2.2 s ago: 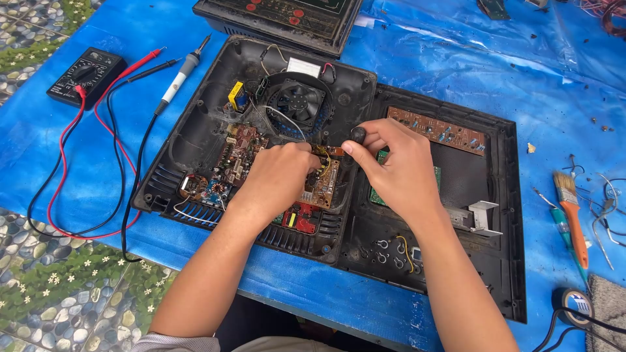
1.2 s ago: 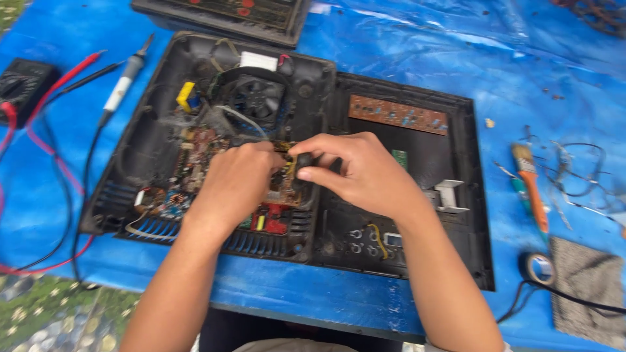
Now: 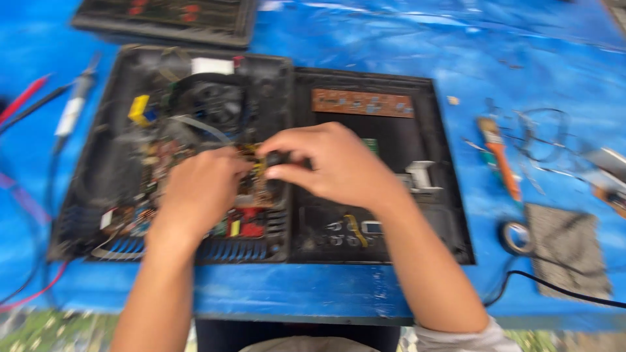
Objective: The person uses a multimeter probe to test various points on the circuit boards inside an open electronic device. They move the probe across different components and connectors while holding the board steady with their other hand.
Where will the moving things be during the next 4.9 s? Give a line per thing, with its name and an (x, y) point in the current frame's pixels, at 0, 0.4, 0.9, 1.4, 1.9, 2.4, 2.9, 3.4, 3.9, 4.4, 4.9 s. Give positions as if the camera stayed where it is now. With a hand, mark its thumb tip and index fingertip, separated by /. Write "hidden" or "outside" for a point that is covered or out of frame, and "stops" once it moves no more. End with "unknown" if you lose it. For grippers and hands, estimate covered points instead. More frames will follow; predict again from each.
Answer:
black-handled screwdriver: (276, 166) (267, 167) (267, 174) (270, 183) (283, 177) (276, 185) (270, 175) (276, 186) (272, 195) (266, 207) (246, 227)
left hand: (231, 178)/(253, 173) (222, 175)/(249, 168) (219, 179)/(250, 169) (221, 177)/(244, 177) (220, 180)/(244, 175) (221, 178)/(246, 173) (220, 176)/(248, 170) (220, 180)/(240, 180) (219, 178)/(247, 170) (218, 178)/(242, 177) (221, 179)/(238, 182)
right hand: (268, 175)/(258, 156) (264, 175)/(257, 158) (269, 178)/(250, 163) (263, 195)/(270, 179) (267, 190)/(296, 178) (266, 202)/(277, 185) (270, 181)/(251, 172) (265, 204)/(290, 187) (264, 216)/(272, 197) (261, 228)/(266, 211) (247, 245)/(241, 227)

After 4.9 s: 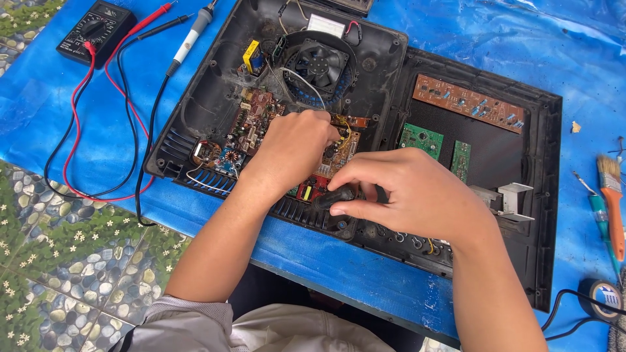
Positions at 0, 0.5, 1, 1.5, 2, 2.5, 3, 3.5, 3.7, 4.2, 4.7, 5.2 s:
black-handled screwdriver: (337, 197) (322, 201) (355, 208) (354, 204) (347, 196) (337, 196) (330, 197) (316, 196) (312, 193) (297, 192) (297, 197) (306, 198)
left hand: (307, 143)/(322, 150) (309, 143)/(323, 147) (304, 141)/(332, 140) (305, 141)/(332, 140) (305, 142)/(326, 145) (305, 144)/(334, 136) (303, 148)/(327, 143) (299, 148)/(322, 145) (308, 153)/(324, 146) (306, 149)/(323, 144) (301, 140)/(309, 150) (309, 136)/(317, 146)
right hand: (336, 215)/(332, 195) (327, 221)/(321, 197) (365, 223)/(363, 207) (365, 216)/(358, 199) (350, 210)/(344, 194) (338, 210)/(331, 193) (329, 213)/(320, 195) (316, 210)/(308, 191) (312, 207)/(304, 188) (306, 205)/(297, 187) (304, 210)/(294, 193) (308, 212)/(302, 193)

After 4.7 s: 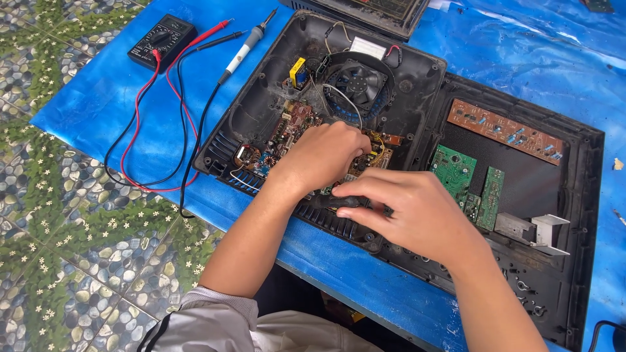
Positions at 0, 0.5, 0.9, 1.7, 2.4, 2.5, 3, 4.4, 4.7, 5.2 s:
black-handled screwdriver: (337, 202) (345, 204) (350, 202) (369, 199) (376, 200) (371, 201) (375, 200) (368, 219) (361, 223) (375, 223)
left hand: (339, 151)/(346, 161) (348, 148)/(353, 158) (347, 148)/(353, 158) (348, 149)/(349, 161) (349, 146)/(350, 159) (350, 147)/(354, 158) (351, 146)/(357, 156) (350, 145)/(358, 154) (344, 146)/(341, 159) (329, 153)/(349, 161)
right hand: (342, 215)/(335, 198) (346, 217)/(341, 199) (349, 215)/(344, 199) (364, 213)/(361, 199) (369, 213)/(369, 203) (365, 215)/(364, 205) (367, 211)/(370, 206) (361, 237)/(381, 217) (362, 235)/(362, 220) (371, 238)/(385, 218)

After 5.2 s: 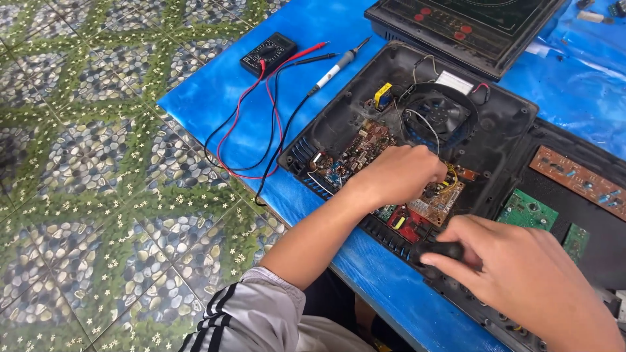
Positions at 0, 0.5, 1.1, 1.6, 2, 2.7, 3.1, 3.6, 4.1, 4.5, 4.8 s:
black-handled screwdriver: (437, 250) (436, 242) (443, 233) (437, 233) (441, 241) (449, 243) (454, 243) (434, 233) (428, 231) (433, 236) (442, 232)
left hand: (400, 174)/(419, 186) (401, 174)/(418, 176) (409, 172)/(412, 180) (416, 174)/(414, 186) (422, 173)/(433, 183) (427, 174)/(437, 183) (423, 172)/(416, 187) (412, 172)/(415, 180) (410, 176)/(412, 185) (421, 176)/(419, 187) (428, 173)/(424, 188)
right hand: (431, 263)/(449, 248) (436, 253)/(428, 230) (438, 244)/(448, 231) (436, 246)/(432, 227) (432, 247)/(448, 240) (430, 242)/(483, 260) (436, 247)/(472, 256) (444, 247)/(451, 235) (434, 243)/(430, 225) (428, 248)/(443, 236) (437, 242)/(450, 232)

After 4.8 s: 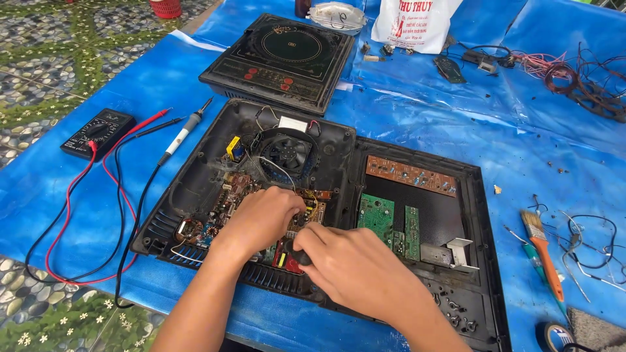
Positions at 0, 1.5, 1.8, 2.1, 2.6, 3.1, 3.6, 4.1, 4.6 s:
black-handled screwdriver: (302, 257) (309, 228) (320, 224) (322, 223) (324, 224) (329, 225) (330, 224) (329, 225) (317, 234)
left hand: (286, 206)/(289, 220) (292, 203)/(285, 216) (281, 210)/(259, 229) (283, 212)/(261, 233) (279, 211)/(258, 228) (261, 208)/(239, 223) (262, 210)/(239, 225) (266, 212)/(236, 223) (283, 234)/(270, 245)
right hand: (302, 268)/(308, 254) (319, 236)/(315, 221) (330, 228)/(327, 215) (333, 227)/(330, 214) (333, 227)/(332, 217) (337, 229)/(336, 218) (339, 228)/(337, 217) (338, 229)/(337, 218) (327, 241)/(324, 228)

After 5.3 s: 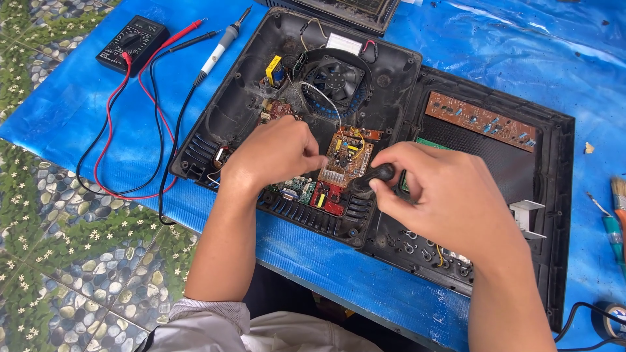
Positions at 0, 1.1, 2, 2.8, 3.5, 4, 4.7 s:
black-handled screwdriver: (372, 177) (364, 159) (332, 157) (278, 143) (258, 146) hidden hidden
left hand: (325, 161)/(293, 170) (314, 135)/(276, 153) (321, 118)/(288, 147) (228, 162)/(253, 159) (240, 136)/(246, 168) (244, 129)/(240, 170) (245, 128)/(240, 169)
right hand: (383, 186)/(379, 170) (378, 163)/(374, 146) (340, 164)/(338, 148) (289, 149)/(273, 131) (274, 145)/(253, 131) (253, 156)/(266, 137) (262, 148)/(278, 131)

